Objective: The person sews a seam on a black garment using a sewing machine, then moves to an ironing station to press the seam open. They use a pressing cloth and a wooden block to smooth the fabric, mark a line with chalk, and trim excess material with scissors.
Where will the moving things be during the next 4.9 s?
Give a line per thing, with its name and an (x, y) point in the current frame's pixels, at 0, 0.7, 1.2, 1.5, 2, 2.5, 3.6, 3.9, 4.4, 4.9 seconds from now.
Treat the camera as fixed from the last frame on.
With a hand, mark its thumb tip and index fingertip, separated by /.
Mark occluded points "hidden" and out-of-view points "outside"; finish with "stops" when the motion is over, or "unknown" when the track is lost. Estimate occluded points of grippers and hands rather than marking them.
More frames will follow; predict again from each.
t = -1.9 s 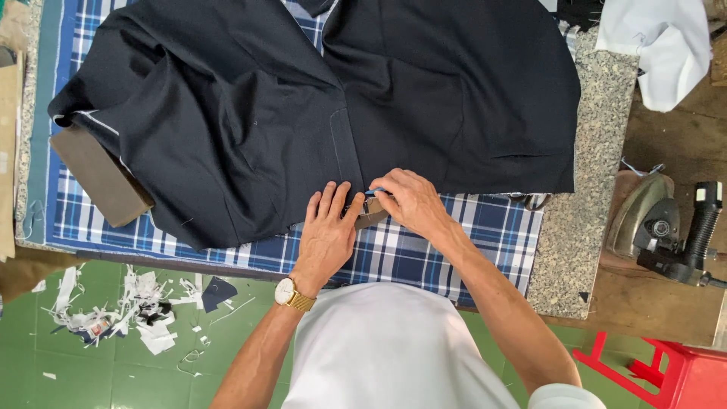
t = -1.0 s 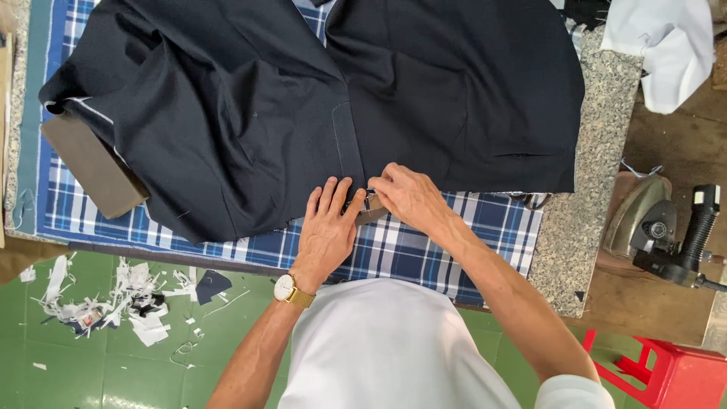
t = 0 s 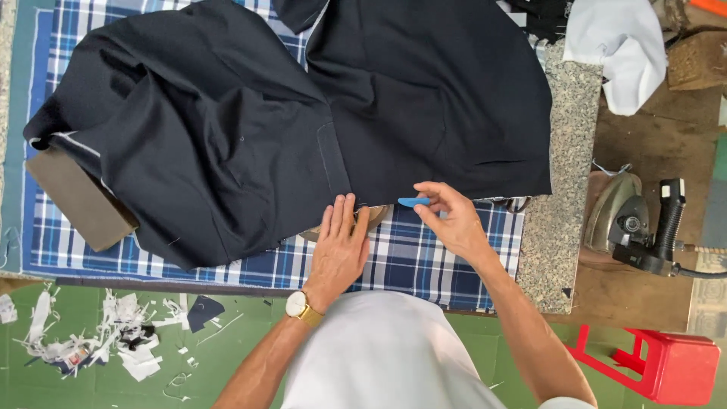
blue tailor's chalk: (413, 201) (413, 207) (428, 171) (435, 87) hidden hidden hidden hidden hidden hidden
left hand: (370, 239)/(372, 212) (339, 244)/(344, 227) (338, 221)/(328, 199) (336, 223)/(329, 200) (334, 232)/(329, 209) (337, 235)/(330, 208) (291, 242)/(273, 218) (260, 242)/(256, 214) (282, 241)/(279, 209) (349, 213)/(357, 199)
right hand: (417, 209)/(417, 185) (417, 213)/(415, 203) (433, 173)/(432, 164) (441, 89)/(440, 79) outside outside (449, 234)/(442, 229) (448, 212)/(431, 211) (392, 211)/(386, 205) (372, 199)/(361, 193)

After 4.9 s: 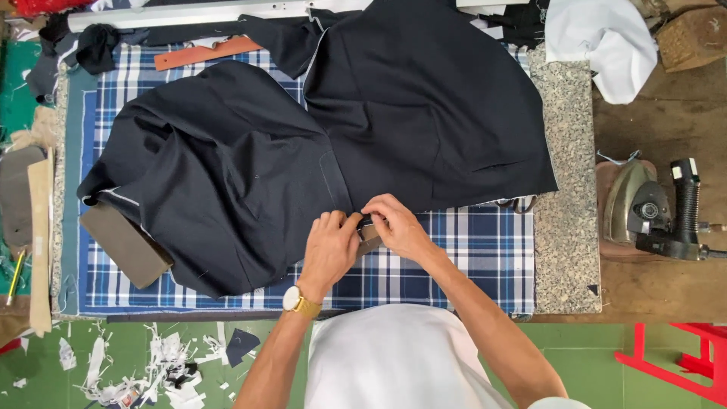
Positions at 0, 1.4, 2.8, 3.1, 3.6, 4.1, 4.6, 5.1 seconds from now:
black trousers garment: (324, 145) (307, 154) (323, 153) stops
large dark tailor's scissors: (518, 204) (518, 204) (522, 205) (540, 249) (441, 282) (456, 275) (544, 280) (518, 247)
round tan pressing cushion: (368, 239) (368, 239) (368, 239) (368, 239) (368, 239) (368, 239) (363, 238) (351, 251)
left hand: (354, 231)/(361, 218) (342, 227)/(346, 225) (374, 278)/(375, 273) (376, 282)/(378, 275) (377, 285)/(378, 282) (340, 282)/(336, 269) (344, 248)/(338, 247) (327, 257)/(323, 249)
right hand: (374, 217)/(364, 212) (336, 164)/(343, 168) (513, 216)/(520, 207) (536, 272)/(534, 255) (472, 318)/(457, 292) (481, 313)/(466, 287) (550, 318)/(552, 296) (516, 269)/(524, 252)

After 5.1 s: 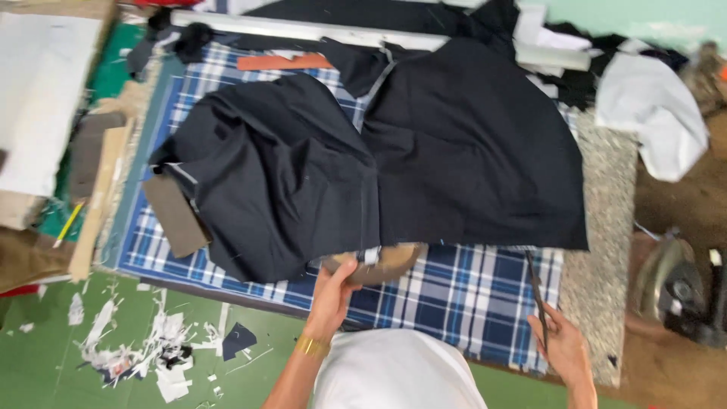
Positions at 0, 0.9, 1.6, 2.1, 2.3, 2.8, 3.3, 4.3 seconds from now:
black trousers garment: (366, 165) (366, 165) (366, 165) (370, 179) (361, 186) (352, 192) (364, 182) (250, 191)
large dark tailor's scissors: (537, 295) (530, 284) (533, 287) (534, 282) (546, 277) (553, 222) (553, 233) (553, 233)
round tan pressing cushion: (375, 264) (211, 263) (215, 41) stops
left hand: (352, 263)/(349, 256) (120, 265)/(126, 263) (339, 144)/(338, 129) (317, 191)/(305, 201) (269, 213)/(260, 225) (341, 190)/(329, 166) (429, 168)/(418, 135) (167, 241)/(154, 230)
right hand: (531, 317)/(542, 304) (518, 305)/(537, 298) (519, 303)/(534, 294) (523, 297)/(541, 295) (534, 289)/(553, 284) (544, 259)/(559, 242) (460, 296)/(455, 287) (375, 257)/(369, 248)

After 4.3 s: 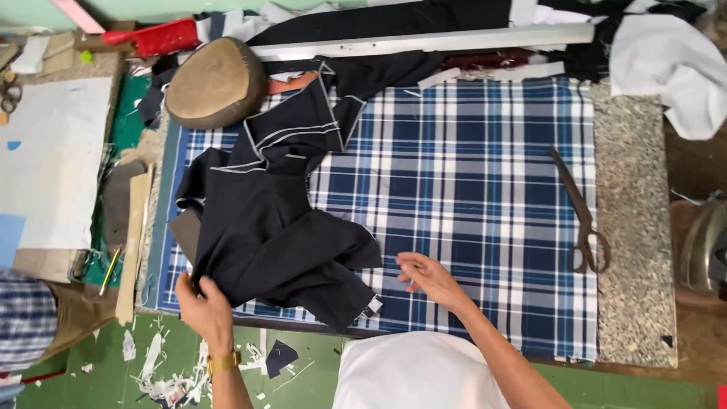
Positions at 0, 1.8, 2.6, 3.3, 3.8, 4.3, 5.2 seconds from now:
black trousers garment: (273, 222) (301, 241) (348, 239) (309, 256) (335, 236) (338, 234) (328, 233)
left hand: (203, 279)/(190, 270) (179, 113)/(181, 127) (340, 176)/(319, 166) (194, 170)/(193, 193) (337, 147)/(319, 129) (277, 155)/(279, 156) (299, 143)/(296, 143)
right hand: (404, 266)/(396, 257) (448, 280)/(437, 286) (453, 286)/(476, 311) (421, 313)/(415, 310) (452, 290)/(471, 311) (450, 289)/(471, 309) (455, 292)/(461, 304)

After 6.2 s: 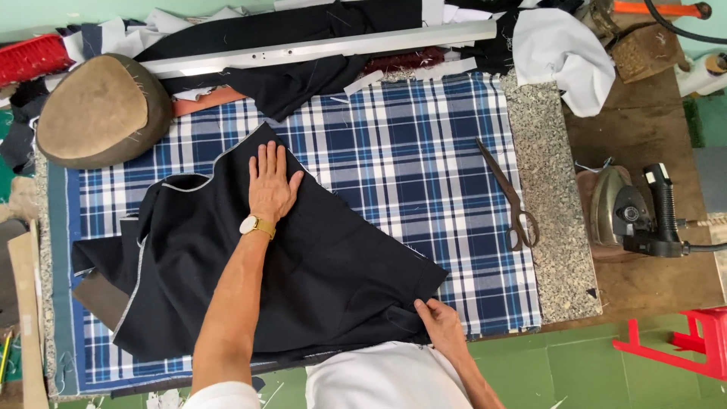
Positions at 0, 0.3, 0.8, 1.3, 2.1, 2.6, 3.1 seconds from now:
large dark tailor's scissors: (511, 199) (511, 199) (511, 199) (511, 199) (513, 194) (521, 200) (480, 280)
left hand: (300, 172)/(281, 146) (304, 176)/(274, 151) (342, 218)/(319, 194) (382, 240)/(360, 221) (437, 291)/(429, 282) (436, 288)/(431, 282) (438, 282)/(434, 283)
right hand: (418, 301)/(439, 320) (439, 286)/(445, 283) (395, 282)/(389, 255) (403, 288)/(393, 258) (516, 235)/(511, 223) (535, 238)/(532, 213) (503, 298)/(479, 290)

